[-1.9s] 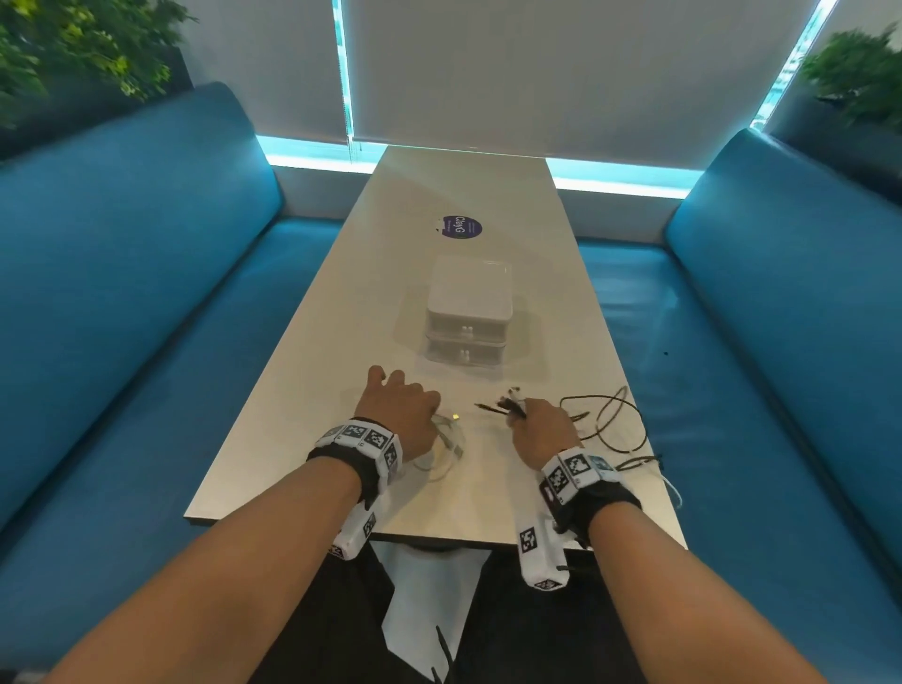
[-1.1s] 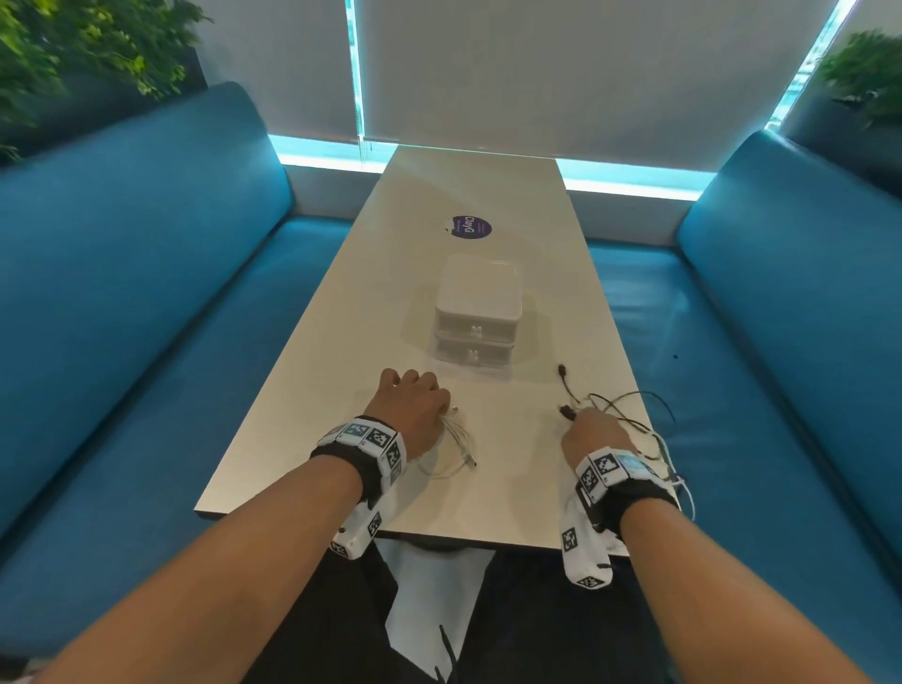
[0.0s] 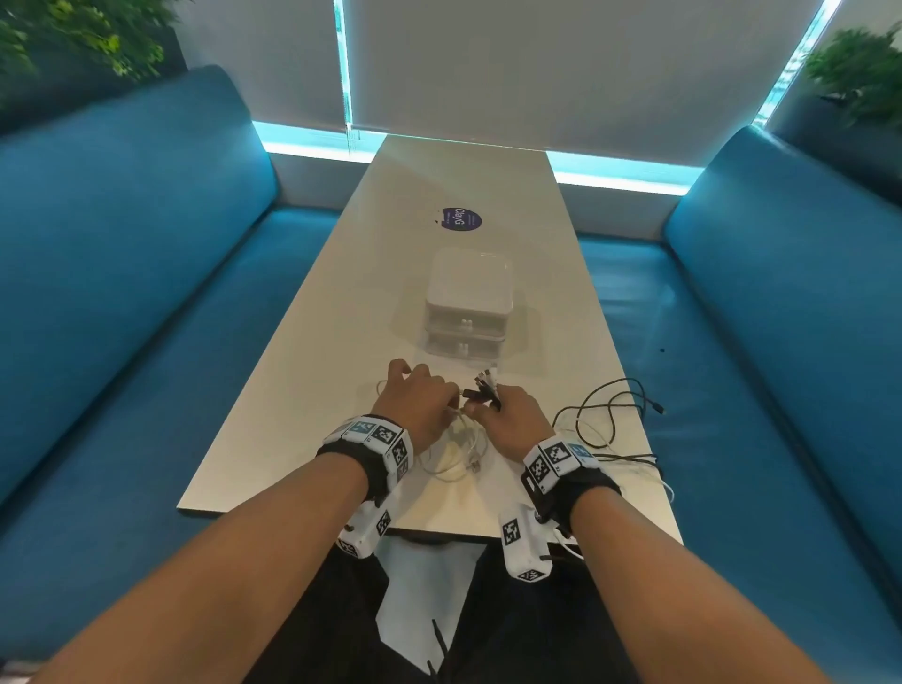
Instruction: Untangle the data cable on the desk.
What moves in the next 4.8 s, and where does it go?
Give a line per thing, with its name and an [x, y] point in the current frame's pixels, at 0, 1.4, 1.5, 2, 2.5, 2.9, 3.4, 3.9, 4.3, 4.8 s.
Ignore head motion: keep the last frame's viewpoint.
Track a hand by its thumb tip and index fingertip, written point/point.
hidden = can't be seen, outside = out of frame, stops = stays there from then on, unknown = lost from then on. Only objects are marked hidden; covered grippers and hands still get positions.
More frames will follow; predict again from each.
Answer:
white data cable: [454, 448] [442, 460] [441, 459] [448, 469] [434, 450] [445, 458] [449, 451] [440, 451] [440, 454] [440, 459]
left hand: [455, 404]/[448, 410] [442, 398]/[436, 410] [438, 403]/[433, 411] [454, 423]/[449, 427] [432, 409]/[431, 410] [461, 403]/[450, 416] [438, 397]/[453, 404] [439, 413]/[438, 419] [442, 410]/[441, 412] [447, 414]/[442, 418]
right hand: [468, 405]/[469, 404] [521, 382]/[519, 384] [520, 384]/[520, 391] [490, 374]/[479, 384] [529, 387]/[537, 390] [484, 380]/[497, 389] [473, 405]/[473, 413] [511, 400]/[517, 402] [491, 411]/[489, 412] [489, 399]/[495, 395]

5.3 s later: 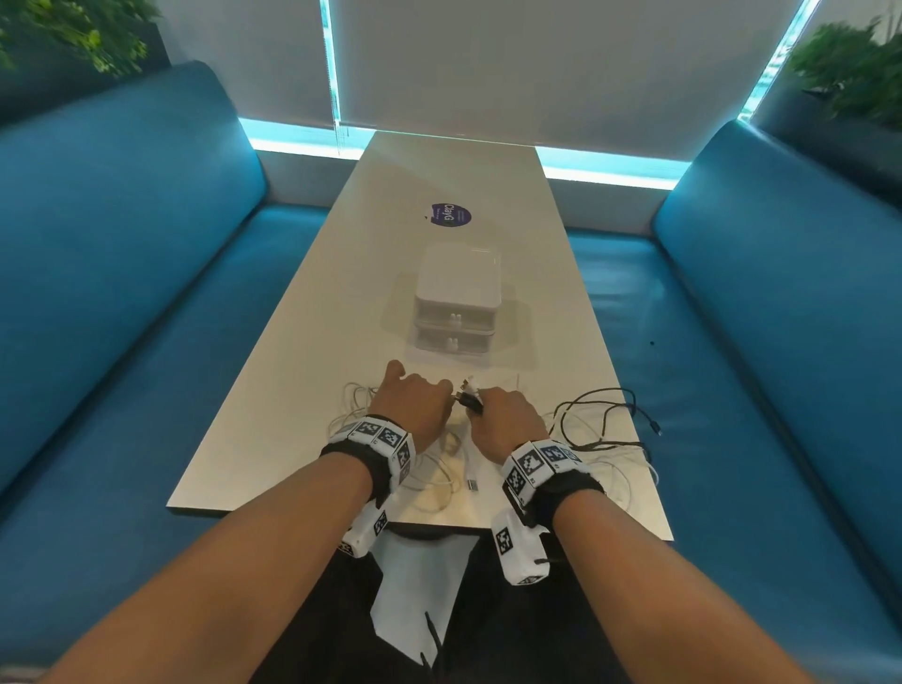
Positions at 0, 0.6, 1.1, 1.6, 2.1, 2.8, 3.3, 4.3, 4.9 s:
bundle of black and white cables: [592, 422] [606, 424] [599, 425] [595, 426] [609, 422] [604, 422] [633, 433] [613, 432] [611, 433]
white data cable: [440, 458] [433, 445] [434, 450] [439, 457] [424, 451] [361, 407] [354, 408] [386, 449] [403, 442]
left hand: [447, 395]/[434, 402] [420, 404]/[413, 408] [432, 410]/[425, 407] [439, 411]/[436, 420] [407, 404]/[411, 399] [433, 408]/[437, 401] [448, 415]/[437, 408] [370, 392]/[380, 394] [401, 388]/[412, 377]
right hand: [472, 406]/[478, 408] [489, 390]/[495, 397] [482, 403]/[488, 402] [464, 406]/[468, 409] [508, 402]/[509, 401] [495, 404]/[497, 400] [562, 409]/[559, 408] [500, 408]/[500, 406] [490, 409]/[499, 413]

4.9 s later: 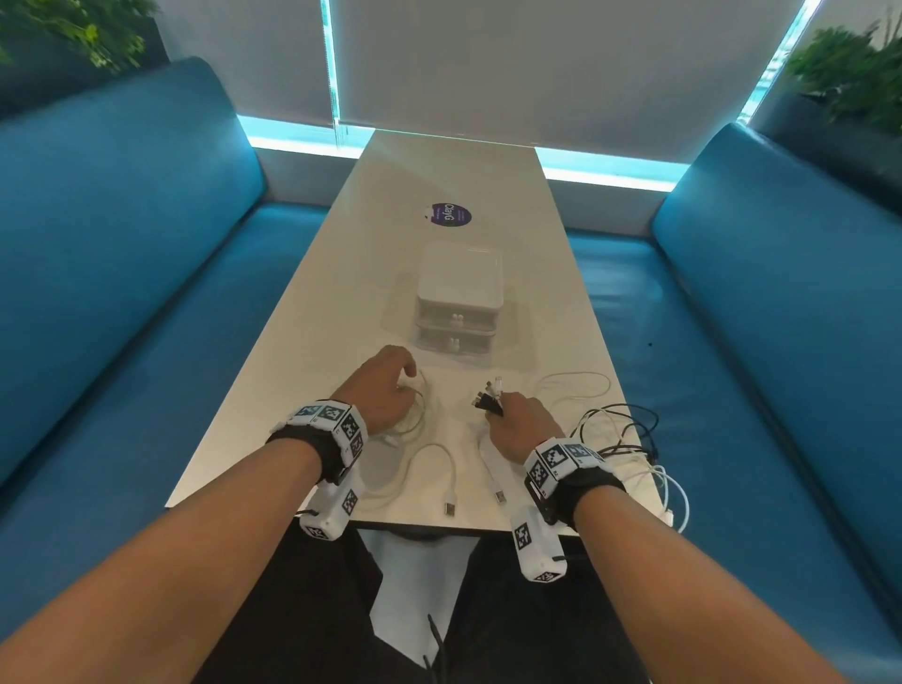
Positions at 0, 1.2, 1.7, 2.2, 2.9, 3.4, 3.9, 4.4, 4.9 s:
bundle of black and white cables: [613, 434] [602, 438] [593, 442] [589, 447] [600, 442] [607, 442] [608, 431] [610, 434] [620, 430]
white data cable: [404, 443] [386, 455] [412, 458] [426, 463] [441, 457] [436, 459] [447, 447] [447, 456] [437, 456]
left hand: [402, 388]/[413, 377] [368, 421]/[379, 420] [417, 395]/[414, 393] [431, 387]/[421, 383] [446, 403]/[441, 400] [425, 399]/[421, 407] [423, 415]/[420, 408] [438, 400]/[432, 399] [419, 390]/[411, 390]
right hand: [492, 410]/[500, 413] [477, 416]/[485, 419] [448, 399]/[443, 407] [434, 397]/[432, 394] [465, 370]/[459, 382] [500, 363]/[491, 382] [502, 355]/[495, 378] [498, 360]/[487, 372] [502, 396]/[519, 398]

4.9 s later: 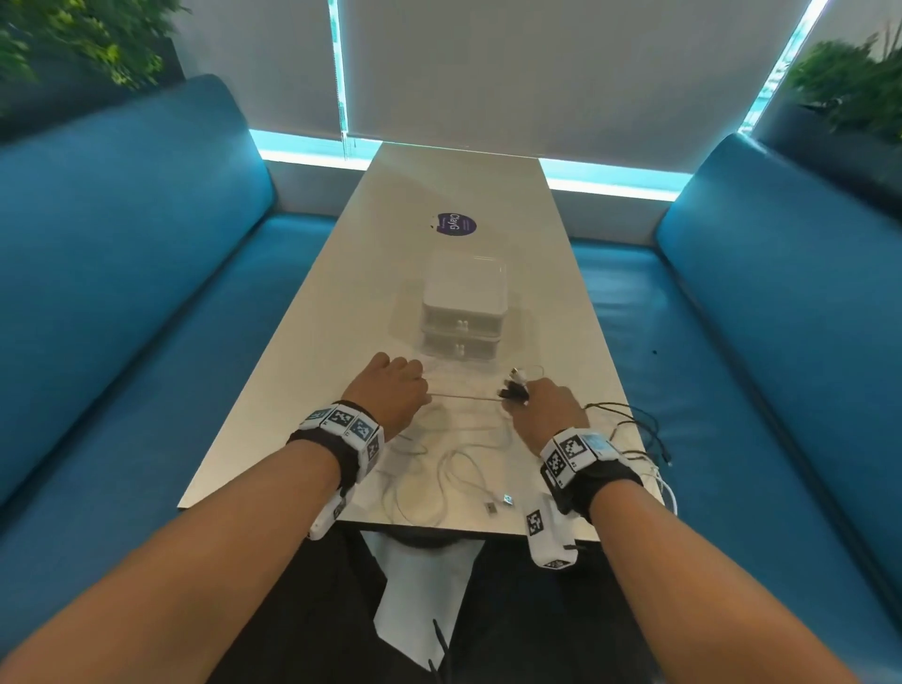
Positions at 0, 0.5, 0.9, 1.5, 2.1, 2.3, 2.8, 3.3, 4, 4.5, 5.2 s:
white data cable: [443, 460] [447, 459] [454, 471] [447, 467] [447, 466] [450, 472] [449, 466] [441, 470] [430, 450] [422, 444] [463, 475]
left hand: [425, 394]/[417, 394] [408, 396]/[401, 402] [450, 398]/[449, 414] [417, 402]/[417, 403] [415, 401]/[424, 403] [438, 404]/[435, 414] [445, 389]/[437, 393] [424, 392]/[427, 390] [407, 364]/[445, 350] [408, 352]/[384, 371] [464, 396]/[464, 389]
right hand: [506, 400]/[523, 402] [509, 367]/[518, 378] [480, 391]/[478, 403] [510, 392]/[509, 397] [511, 398]/[510, 401] [485, 397]/[485, 381] [495, 401]/[482, 395] [488, 394]/[491, 391] [510, 388]/[508, 393] [548, 392]/[550, 398] [503, 402]/[500, 405]

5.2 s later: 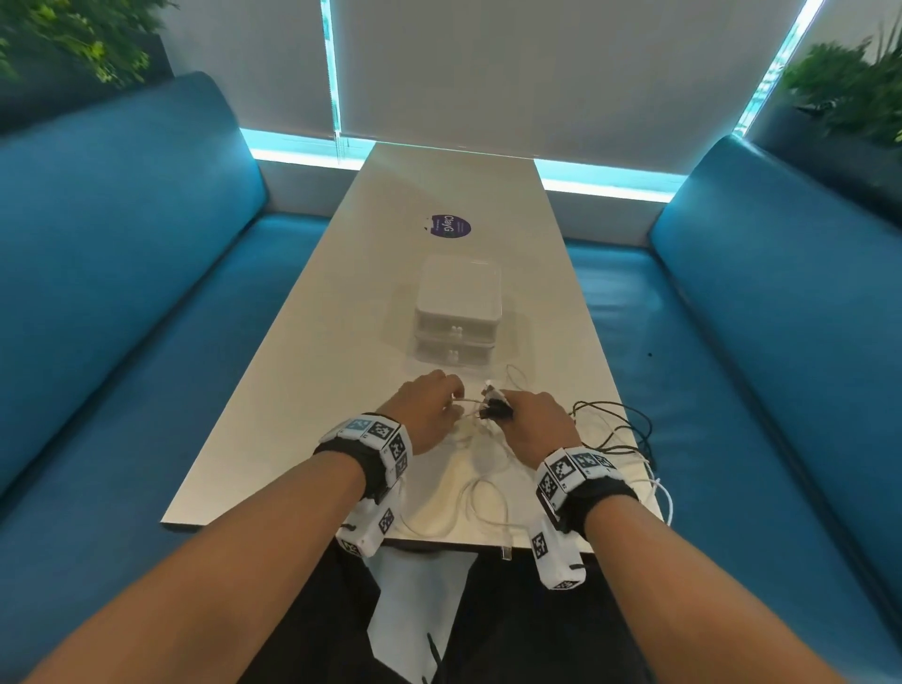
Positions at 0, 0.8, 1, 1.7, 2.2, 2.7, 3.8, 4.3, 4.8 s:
white data cable: [457, 485] [412, 477] [414, 479] [418, 481] [436, 486] [465, 466] [418, 486] [445, 470] [432, 455]
left hand: [458, 405]/[458, 396] [372, 416]/[395, 376] [371, 417]/[389, 379] [377, 411]/[381, 401] [418, 396]/[423, 385] [453, 414]/[450, 412] [410, 408]/[405, 415] [436, 413]/[435, 411] [405, 400]/[415, 382]
right hand: [497, 410]/[494, 413] [553, 414]/[567, 406] [557, 408]/[569, 401] [533, 407]/[536, 410] [532, 404]/[546, 393] [520, 398]/[524, 392] [487, 421]/[485, 433] [481, 399]/[478, 403] [476, 409]/[483, 427]

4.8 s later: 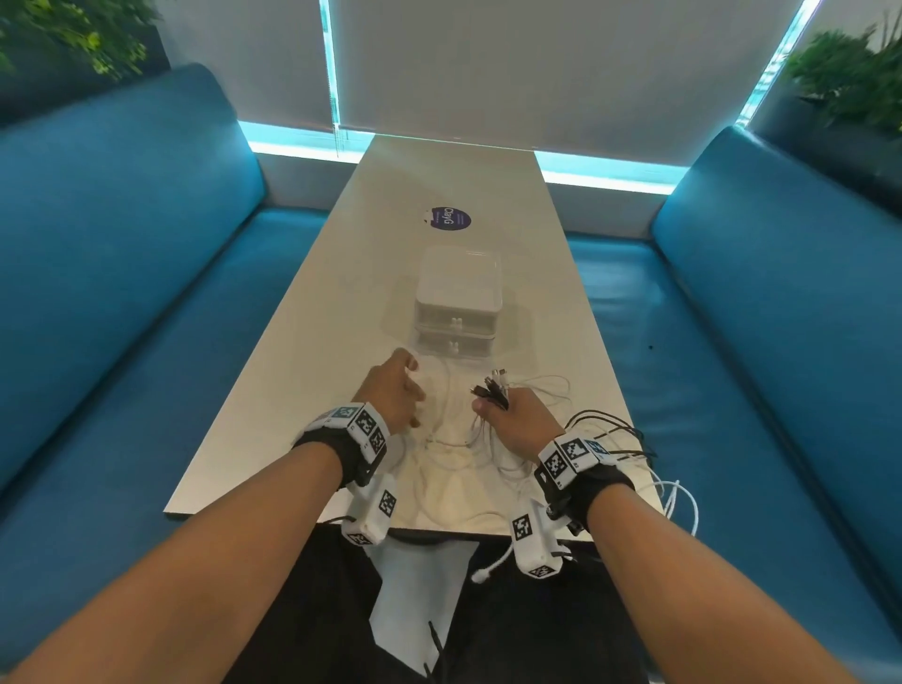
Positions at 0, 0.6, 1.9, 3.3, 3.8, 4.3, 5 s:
bundle of black and white cables: [603, 440] [598, 433] [601, 421] [611, 427] [601, 432] [620, 426] [613, 426]
white data cable: [433, 446] [449, 453] [420, 437] [469, 380] [469, 398] stops
left hand: [406, 391]/[416, 374] [461, 423]/[459, 422] [419, 401]/[416, 413] [447, 390]/[436, 403] [467, 395]/[459, 400] [399, 397]/[410, 409] [427, 398]/[426, 407]
right hand: [476, 400]/[483, 418] [492, 373]/[489, 389] [502, 381]/[512, 396] [537, 401]/[539, 404] [481, 397]/[481, 408] [553, 399]/[554, 404] [529, 405]/[533, 406]

